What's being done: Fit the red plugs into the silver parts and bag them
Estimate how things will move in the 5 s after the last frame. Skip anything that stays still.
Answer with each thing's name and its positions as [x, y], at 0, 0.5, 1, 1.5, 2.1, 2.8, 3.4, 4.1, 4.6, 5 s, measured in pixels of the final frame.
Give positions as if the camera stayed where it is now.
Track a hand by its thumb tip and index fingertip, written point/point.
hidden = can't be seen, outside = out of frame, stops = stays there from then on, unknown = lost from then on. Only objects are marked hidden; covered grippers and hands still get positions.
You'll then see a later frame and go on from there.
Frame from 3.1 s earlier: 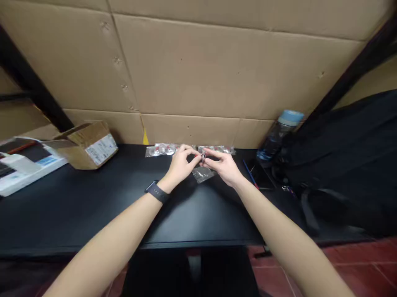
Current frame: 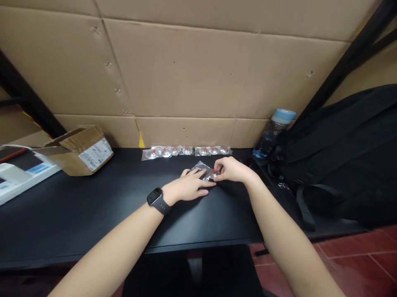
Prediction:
clear plastic parts bag: [204, 172] [203, 171] [202, 169] [202, 169] [203, 169] [206, 170] [203, 164] [204, 163] [200, 162] [196, 165]
silver part with red plug: [213, 174] [209, 172] [207, 170] [207, 166] [205, 165] [205, 164] [205, 164] [204, 163] [201, 163] [197, 165]
left hand: [208, 192]/[216, 185] [207, 194]/[216, 185] [201, 191]/[211, 182] [201, 191]/[211, 182] [200, 195]/[212, 185] [198, 172]/[201, 166] [196, 165]/[195, 169] [198, 166]/[203, 161] [195, 164]/[198, 162] [191, 164]/[191, 159]
right hand: [216, 181]/[216, 174] [212, 178]/[215, 172] [211, 171]/[212, 170] [211, 169]/[209, 161] [207, 168]/[208, 161] [214, 171]/[211, 165] [212, 164]/[211, 167] [213, 165]/[202, 161] [205, 163]/[203, 164] [204, 168]/[201, 161]

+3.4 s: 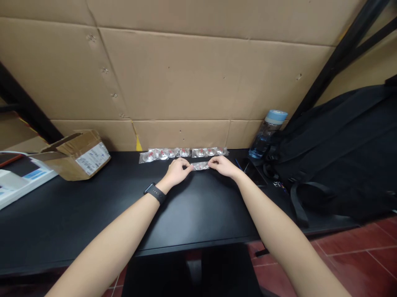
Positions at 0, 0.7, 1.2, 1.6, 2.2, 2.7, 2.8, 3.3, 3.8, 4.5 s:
clear plastic parts bag: [200, 166] [200, 165] [197, 164] [193, 167] [193, 159] stops
left hand: [193, 167]/[192, 171] [194, 167]/[199, 163] [191, 166]/[194, 163] [188, 166]/[188, 160] [193, 170]/[192, 164] [190, 169]/[191, 163] [190, 170]/[191, 165] [165, 201]/[170, 190] [134, 235]/[143, 213] [135, 235]/[142, 214]
right hand: [208, 165]/[208, 168] [209, 166]/[199, 162] [202, 164]/[199, 166] [201, 169]/[198, 162] [197, 170]/[194, 162] [200, 169]/[198, 161] [202, 169]/[199, 163] [226, 202]/[219, 191] [233, 220]/[226, 204] [235, 221]/[228, 205]

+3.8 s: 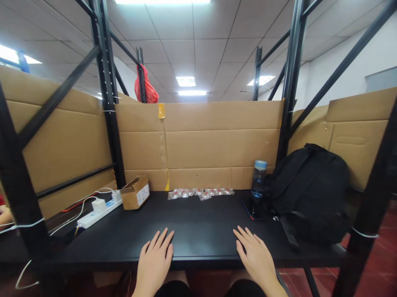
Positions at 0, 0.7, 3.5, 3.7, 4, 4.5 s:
clear plastic parts bag: [173, 195] [173, 195] [173, 195] [173, 195] [173, 195] [180, 202]
left hand: [169, 246]/[174, 233] [170, 246]/[174, 232] [177, 232]/[180, 228] [177, 205]/[180, 198] [177, 198]/[177, 192] [178, 196]/[178, 198]

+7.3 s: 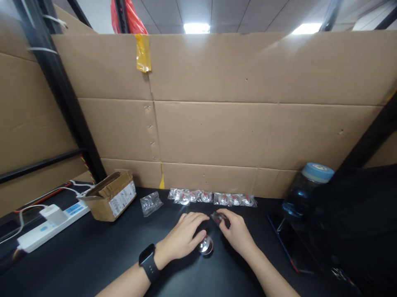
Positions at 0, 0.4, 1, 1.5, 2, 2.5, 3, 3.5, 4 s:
clear plastic parts bag: [218, 218] [211, 220] [214, 234] [203, 215] [151, 201] hidden hidden hidden hidden
clear plastic parts bag: [184, 198] [184, 198] [184, 198] [184, 198] [184, 198] [181, 200] [178, 202] [218, 221] [208, 227]
silver part with red plug: hidden hidden [214, 225] [214, 221] [213, 216] stops
left hand: [205, 232]/[212, 221] [207, 222]/[209, 216] [209, 225]/[209, 217] [191, 203]/[194, 203] [143, 194]/[145, 190] [184, 209]/[190, 197] [181, 206]/[184, 201] [215, 218]/[217, 218] [206, 215]/[205, 220]
right hand: [223, 221]/[216, 214] [215, 220]/[214, 213] [218, 218]/[217, 214] [219, 223]/[216, 210] [215, 233]/[209, 220] [215, 239]/[210, 233] [217, 240]/[213, 230] [215, 231]/[217, 207] [215, 238]/[213, 219]

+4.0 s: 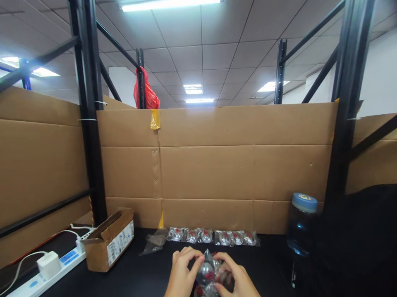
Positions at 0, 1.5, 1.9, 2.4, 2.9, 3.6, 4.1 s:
clear plastic parts bag: [207, 271] [162, 231] hidden hidden hidden hidden hidden
clear plastic parts bag: [176, 234] [176, 234] [175, 234] [174, 246] [206, 272] [210, 279] [205, 280]
silver part with red plug: hidden hidden hidden hidden [209, 277] [209, 281] [203, 287]
left hand: [204, 255]/[205, 262] [163, 234]/[164, 226] [175, 247]/[177, 233] [170, 255]/[173, 248] [201, 260]/[204, 261] [210, 273]/[210, 271] [201, 254]/[204, 260]
right hand: [215, 284]/[212, 260] outside/[205, 293] outside outside [216, 280]/[214, 252] [213, 279]/[210, 271] outside/[209, 260]

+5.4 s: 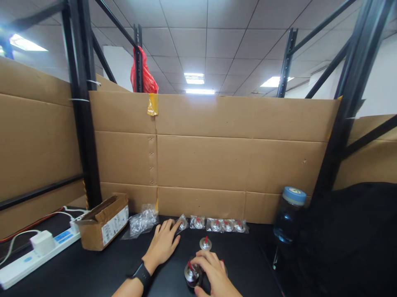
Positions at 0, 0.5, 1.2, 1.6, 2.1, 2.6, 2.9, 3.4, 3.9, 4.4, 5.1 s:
clear plastic parts bag: [182, 223] [180, 224] [177, 239] [178, 231] [200, 252] [187, 243] [190, 241] [159, 221] [150, 217] hidden hidden
silver part with red plug: hidden hidden hidden hidden [196, 249] [186, 248] [192, 248] stops
left hand: [177, 235]/[182, 221] [179, 236]/[184, 224] [170, 246]/[176, 235] [174, 234]/[181, 230] [200, 247]/[202, 243] [186, 229]/[187, 224] [189, 232]/[190, 226] [152, 211]/[150, 206] [143, 217]/[145, 207] [158, 222]/[167, 212] [180, 233]/[184, 220]
right hand: [201, 296]/[190, 266] [200, 287]/[189, 262] [198, 282]/[192, 262] [197, 279]/[194, 257] [210, 268]/[205, 239] [210, 268]/[203, 252] [207, 276]/[199, 262] [206, 278]/[198, 265] [198, 240]/[190, 230] [189, 225]/[183, 218] [200, 221]/[194, 219]

